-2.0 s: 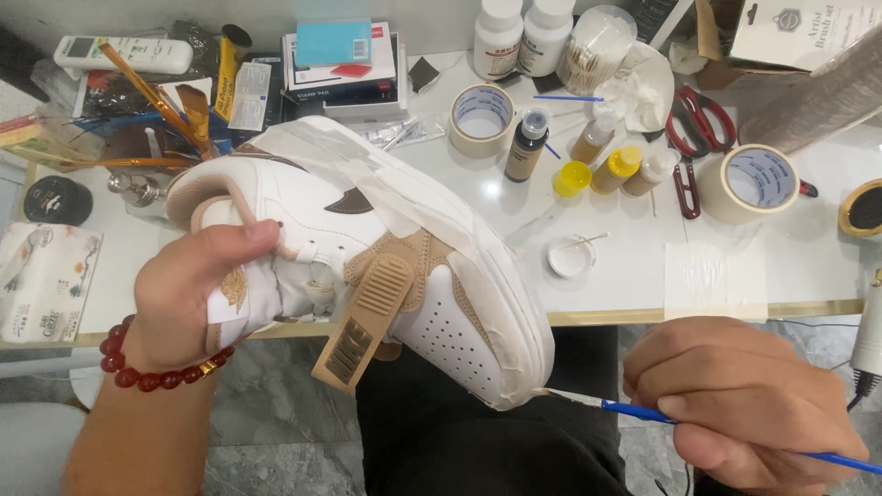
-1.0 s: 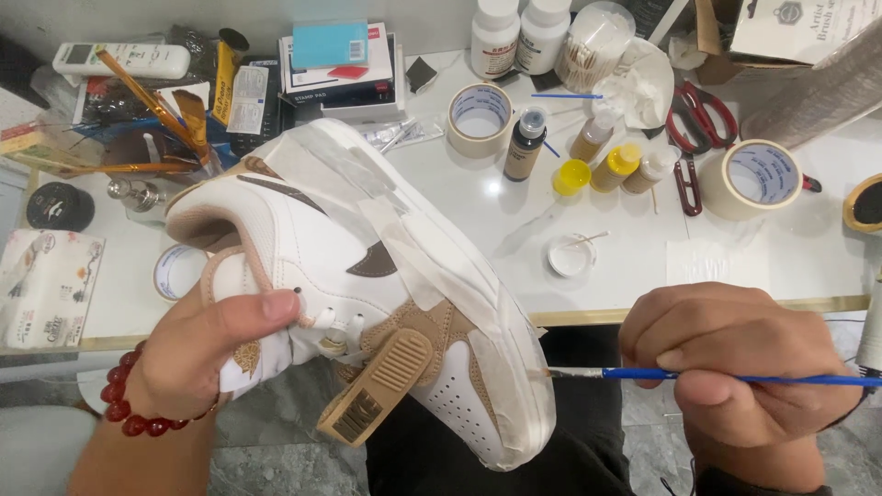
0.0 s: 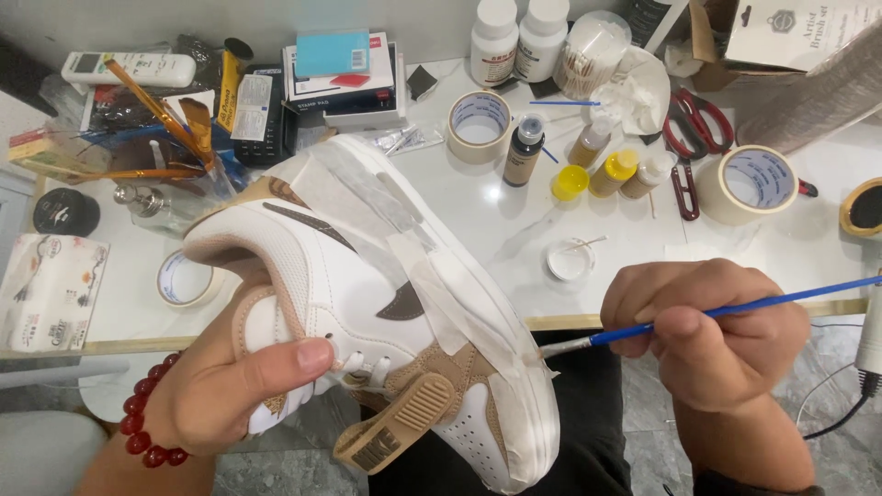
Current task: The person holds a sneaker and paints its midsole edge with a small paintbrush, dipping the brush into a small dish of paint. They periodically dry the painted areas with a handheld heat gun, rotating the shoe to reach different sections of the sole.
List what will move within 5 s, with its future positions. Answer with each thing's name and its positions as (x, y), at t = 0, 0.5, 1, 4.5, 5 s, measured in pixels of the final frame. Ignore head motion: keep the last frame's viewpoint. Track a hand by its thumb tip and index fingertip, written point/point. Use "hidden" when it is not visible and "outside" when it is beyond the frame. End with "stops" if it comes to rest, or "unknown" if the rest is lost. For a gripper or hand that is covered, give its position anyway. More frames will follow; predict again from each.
small blue paintbrush: (710, 316) (706, 302) (710, 314) (782, 196) (783, 201)
left hand: (305, 349)/(348, 306) (319, 359)/(355, 316) (324, 371)/(375, 326) unknown
right hand: (678, 315)/(653, 324) (683, 299)/(661, 319) (673, 303)/(653, 321) (744, 244)/(774, 200) (865, 280)/outside

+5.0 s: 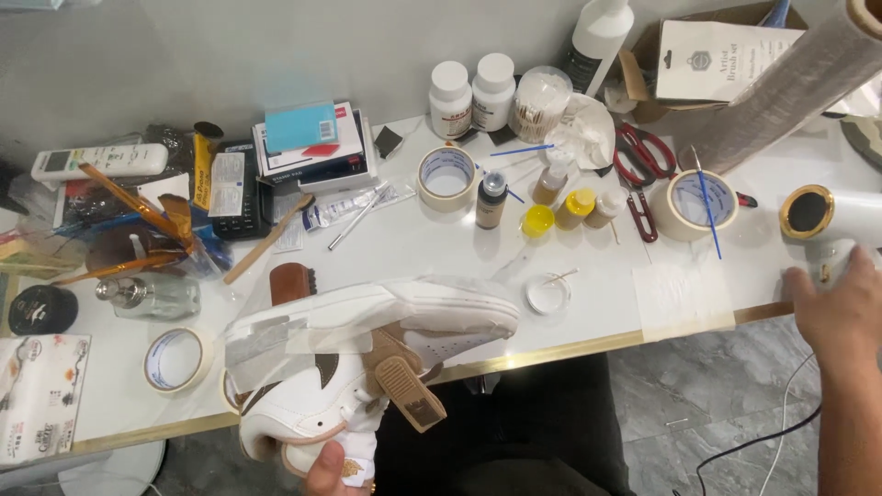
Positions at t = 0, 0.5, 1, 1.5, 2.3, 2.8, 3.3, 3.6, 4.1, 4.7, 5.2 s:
white and tan sneaker: hidden (358, 387) outside outside outside outside (388, 488) (385, 490) (389, 490) outside outside
white and gold heat gun: (843, 216) (805, 393) outside outside outside outside outside outside outside outside outside
right hand: (802, 268)/(853, 255) (785, 435)/(776, 410) outside/(577, 492) outside outside outside/(601, 485) outside outside outside outside outside

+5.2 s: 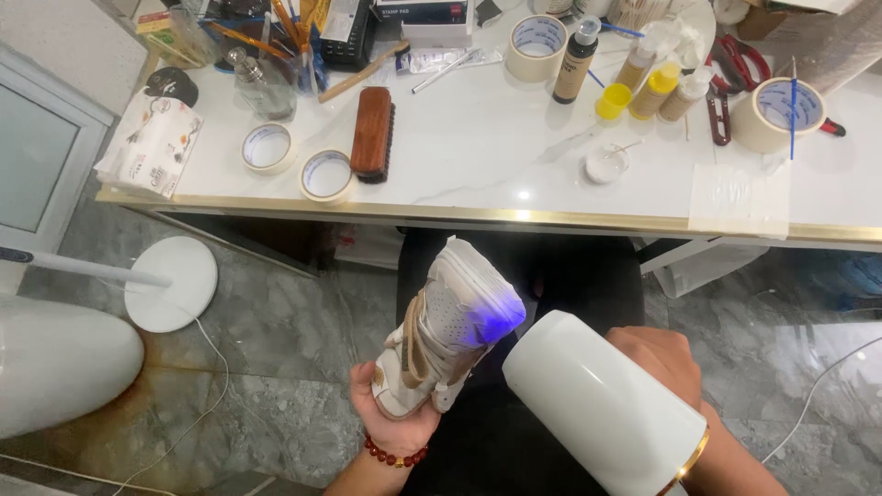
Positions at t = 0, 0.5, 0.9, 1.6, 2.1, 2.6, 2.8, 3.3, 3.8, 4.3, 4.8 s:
white and tan sneaker: (445, 325) (447, 329) (436, 328) (361, 353) (361, 362) (384, 357) (384, 357) (385, 355) (386, 356) (385, 350) (396, 343)
white and gold heat gun: (604, 402) (614, 409) (630, 414) (631, 398) (600, 390) (601, 382) (597, 392) (590, 371) (594, 387) (591, 379) (609, 379)
left hand: (366, 360)/(415, 332) (364, 368)/(413, 329) (356, 388)/(388, 331) (381, 432)/(365, 388) (427, 427)/(399, 373) (436, 414)/(428, 364) (435, 421)/(430, 374) (432, 431)/(435, 397) (431, 430)/(433, 399) (430, 425)/(432, 391) (435, 430)/(436, 402)
right hand: (576, 381)/(597, 363) (580, 396)/(599, 373) (577, 423)/(595, 401) (589, 435)/(606, 409) (589, 397)/(611, 360) (635, 388)/(642, 352) (637, 382)/(644, 354) (619, 387)/(626, 356) (622, 383)/(631, 355) (614, 384)/(620, 355) (633, 389)/(642, 362)

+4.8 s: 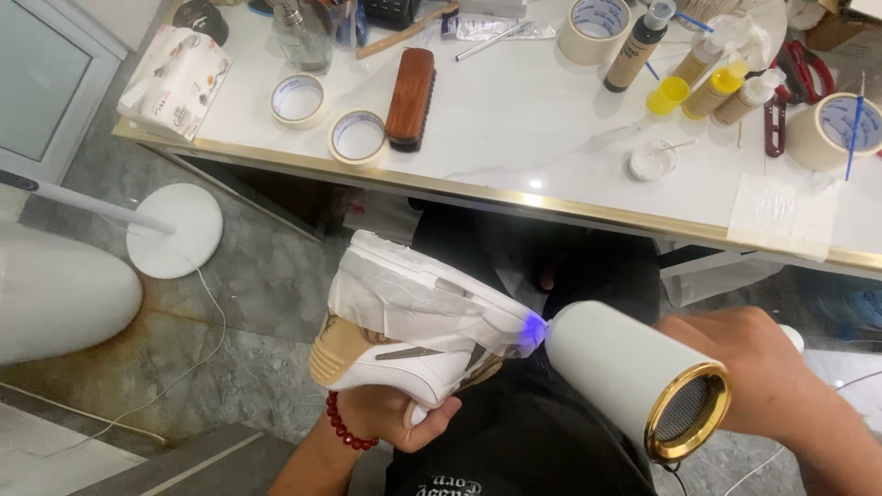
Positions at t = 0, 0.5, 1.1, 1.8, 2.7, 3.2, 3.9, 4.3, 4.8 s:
white and tan sneaker: (418, 320) (424, 327) (421, 323) (412, 287) (402, 302) (444, 268) (448, 265) (450, 270) (480, 206)
white and gold heat gun: (635, 378) (626, 389) (630, 371) (616, 373) (624, 376) (604, 375) (607, 338) (605, 340) (558, 400)
left hand: (453, 411)/(455, 384) (461, 410)/(462, 381) (458, 414)/(462, 380) (418, 359)/(427, 328) (427, 387)/(435, 361) (425, 274)/(427, 258) (446, 256)/(439, 237) (452, 256)/(444, 242) (495, 184)/(479, 170)
right hand: (659, 390)/(673, 365) (650, 394)/(664, 367) (652, 383)/(675, 359) (638, 380)/(646, 349) (640, 391)/(650, 361) (593, 403)/(608, 378) (593, 363)/(594, 352) (583, 366)/(581, 353) (554, 394)/(565, 365)

